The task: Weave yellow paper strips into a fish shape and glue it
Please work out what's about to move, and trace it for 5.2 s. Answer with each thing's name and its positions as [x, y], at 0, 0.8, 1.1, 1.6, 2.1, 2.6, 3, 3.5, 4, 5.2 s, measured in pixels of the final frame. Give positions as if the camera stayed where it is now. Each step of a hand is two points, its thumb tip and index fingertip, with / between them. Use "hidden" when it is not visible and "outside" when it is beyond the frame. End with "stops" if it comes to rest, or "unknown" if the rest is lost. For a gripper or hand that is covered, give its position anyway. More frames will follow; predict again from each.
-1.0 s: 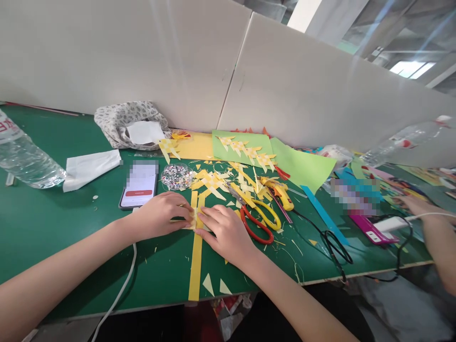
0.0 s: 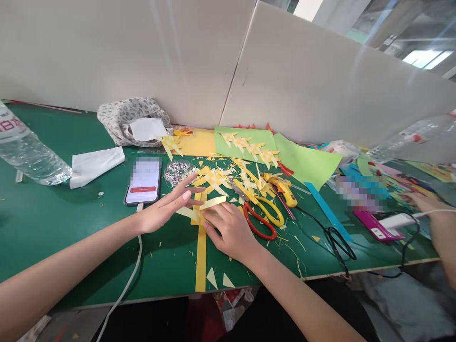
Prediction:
woven yellow paper strips: [200, 217] [201, 215] [205, 215] [204, 214] [203, 215] [217, 205] [216, 210] [209, 208] [206, 211] [215, 222]
left hand: [190, 190]/[198, 173] [187, 188]/[194, 204] [197, 215]/[202, 222] [191, 225]/[200, 216] [194, 218]/[198, 218] [197, 209]/[204, 191] [185, 190]/[190, 182] [181, 195]/[189, 188] [185, 204]/[193, 200] [191, 215]/[194, 215]
right hand: [206, 222]/[200, 214] [205, 224]/[205, 218] [219, 224]/[223, 220] [217, 226]/[204, 226] [210, 230]/[204, 221] [225, 204]/[219, 198] [220, 208]/[220, 201] [217, 205]/[217, 197] [216, 207]/[216, 198] [220, 209]/[222, 211]

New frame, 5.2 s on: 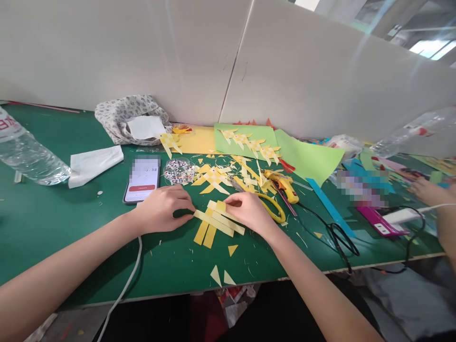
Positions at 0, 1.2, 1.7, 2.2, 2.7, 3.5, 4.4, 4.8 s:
woven yellow paper strips: [215, 220] [217, 222] [217, 224] [217, 214] [215, 216] [210, 211] stops
left hand: [191, 213]/[194, 213] [197, 219]/[202, 215] [197, 219]/[200, 218] [201, 213]/[199, 202] [202, 212]/[196, 197] [198, 208]/[200, 190] [199, 213]/[204, 210] [198, 212]/[203, 216]
right hand: [221, 206]/[222, 209] [219, 208]/[230, 214] [216, 214]/[220, 214] [217, 205]/[216, 203] [213, 206]/[214, 203] [213, 211]/[213, 202] [219, 207]/[214, 205] [218, 212]/[225, 213]

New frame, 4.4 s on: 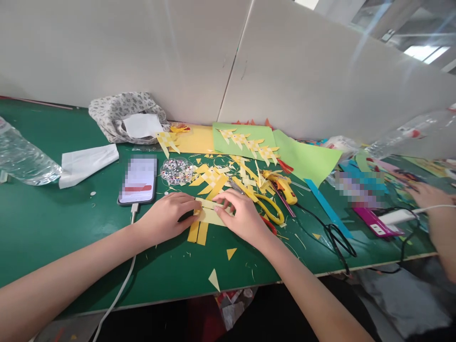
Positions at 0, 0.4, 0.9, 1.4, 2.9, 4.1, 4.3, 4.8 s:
woven yellow paper strips: [206, 213] [206, 213] [205, 214] [203, 215] [202, 213] [205, 217] [207, 218] [208, 222]
left hand: [197, 214]/[203, 211] [196, 214]/[201, 218] [195, 214]/[200, 209] [194, 214]/[204, 202] [197, 212]/[205, 190] [202, 227]/[204, 203] [203, 228]/[204, 202] [201, 225]/[203, 203]
right hand: [218, 208]/[212, 206] [217, 213]/[224, 215] [214, 203]/[209, 189] [211, 211]/[204, 185] [209, 217]/[204, 215] [209, 204]/[213, 204] [211, 205]/[213, 200] [210, 209]/[207, 203]

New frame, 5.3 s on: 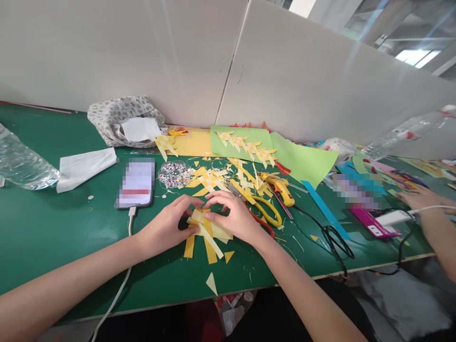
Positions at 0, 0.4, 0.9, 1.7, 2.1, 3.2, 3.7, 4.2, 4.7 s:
woven yellow paper strips: [205, 228] [206, 230] [204, 230] [201, 231] [200, 227] [195, 222] [202, 214] [205, 206] [203, 210]
left hand: [197, 226]/[202, 208] [198, 220]/[198, 207] [202, 221]/[200, 204] [202, 220]/[202, 206] [200, 217]/[202, 206] [195, 209]/[197, 201] [197, 205]/[202, 210] [196, 214]/[196, 204] [196, 216]/[194, 204]
right hand: [207, 214]/[205, 210] [207, 214]/[208, 211] [203, 211]/[208, 209] [203, 211]/[205, 209] [209, 217]/[209, 206] [200, 235]/[194, 205] [212, 212]/[206, 214] [207, 212]/[207, 212] [216, 209]/[212, 206]

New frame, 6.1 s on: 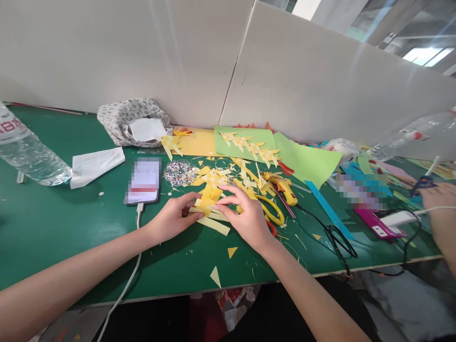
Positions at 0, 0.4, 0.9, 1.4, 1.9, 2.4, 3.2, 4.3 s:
woven yellow paper strips: [207, 206] [206, 208] [202, 207] [202, 208] [203, 208] [206, 211] [208, 218] [203, 202]
left hand: [203, 214]/[205, 203] [207, 215]/[205, 211] [202, 200]/[204, 196] [202, 200]/[204, 195] [202, 200]/[202, 198] [207, 205]/[209, 199] [206, 207]/[201, 211] [201, 201]/[200, 196]
right hand: [219, 206]/[218, 187] [217, 209]/[212, 189] [216, 210]/[218, 184] [214, 210]/[215, 185] [218, 216]/[220, 183] [214, 211]/[213, 199] [216, 213]/[213, 213] [218, 213]/[221, 188]

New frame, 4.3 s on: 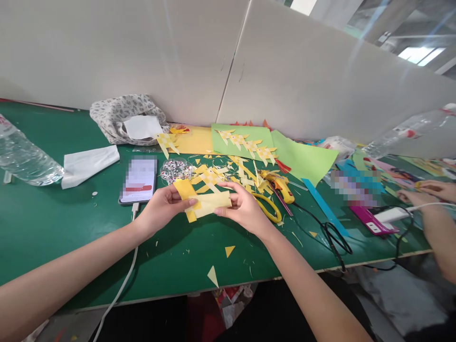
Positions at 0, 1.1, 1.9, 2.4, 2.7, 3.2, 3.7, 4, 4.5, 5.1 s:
woven yellow paper strips: [199, 201] [203, 222] stops
folded yellow paper strip: [243, 188] [243, 188] [243, 188] [230, 181] [202, 206] [195, 184] [199, 182] [199, 188] [208, 203] [247, 169]
left hand: [198, 200]/[196, 195] [194, 252]/[210, 233] [198, 226]/[207, 219] [198, 216]/[203, 210] [201, 214]/[203, 199] [191, 192]/[185, 191] [192, 189]/[185, 190] [196, 196]/[194, 198] [197, 201]/[195, 202] [195, 206]/[198, 197]
right hand: [215, 212]/[218, 186] [258, 182]/[253, 179] [257, 198]/[246, 184] [239, 192]/[244, 180] [205, 221]/[205, 213] [227, 197]/[228, 189] [231, 185]/[229, 182] [240, 185]/[241, 175] [219, 203]/[218, 201] [250, 179]/[251, 182]

